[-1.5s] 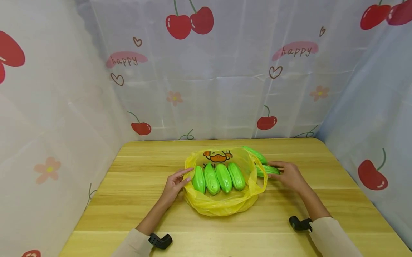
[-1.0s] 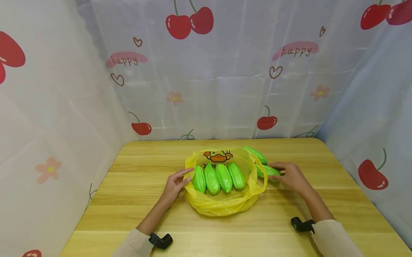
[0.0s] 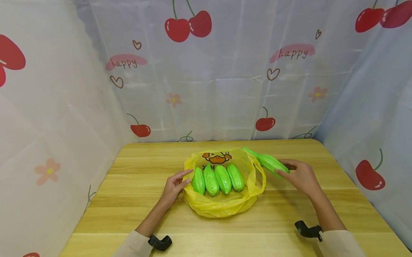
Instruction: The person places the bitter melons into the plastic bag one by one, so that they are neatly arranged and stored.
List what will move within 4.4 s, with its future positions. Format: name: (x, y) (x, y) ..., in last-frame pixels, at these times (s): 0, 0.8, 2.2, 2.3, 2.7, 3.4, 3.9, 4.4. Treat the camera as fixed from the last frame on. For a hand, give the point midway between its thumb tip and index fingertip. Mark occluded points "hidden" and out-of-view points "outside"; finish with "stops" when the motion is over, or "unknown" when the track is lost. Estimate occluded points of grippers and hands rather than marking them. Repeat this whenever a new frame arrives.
green bitter melon: (274, 166) (271, 164) (246, 170) (243, 170) (236, 173) (227, 176) (224, 175) (222, 174)
right hand: (279, 166) (277, 165) (252, 171) (249, 173) (242, 174) (233, 176) (229, 174) (225, 173)

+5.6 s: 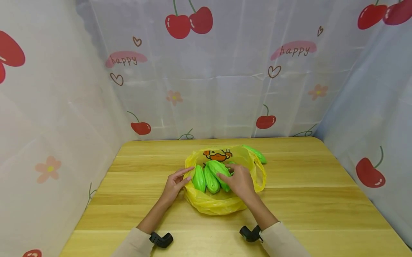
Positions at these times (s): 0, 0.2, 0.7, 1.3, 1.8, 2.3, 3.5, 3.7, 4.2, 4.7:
right hand: (222, 170) (222, 170) (221, 169) (218, 171) (218, 171) (227, 166) (263, 145) (264, 144) (259, 145) (253, 149)

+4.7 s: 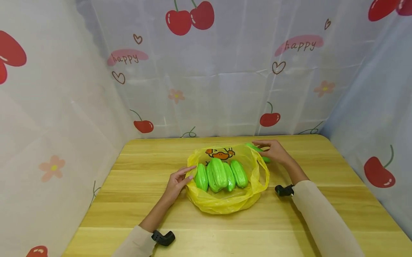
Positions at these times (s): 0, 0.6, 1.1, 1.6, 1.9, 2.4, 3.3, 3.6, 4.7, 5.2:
green bitter melon: (259, 152) (257, 152) (257, 153) (263, 153) (266, 153) (269, 150) (265, 155) (261, 157) (245, 169) (242, 169)
right hand: (256, 148) (257, 147) (257, 149) (263, 147) (267, 146) (272, 145) (269, 149) (264, 152) (246, 163) (243, 164)

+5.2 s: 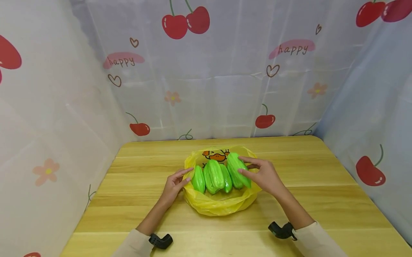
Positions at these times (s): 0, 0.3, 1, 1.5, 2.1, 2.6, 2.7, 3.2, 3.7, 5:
right hand: (240, 165) (239, 165) (235, 162) (232, 160) (231, 163) stops

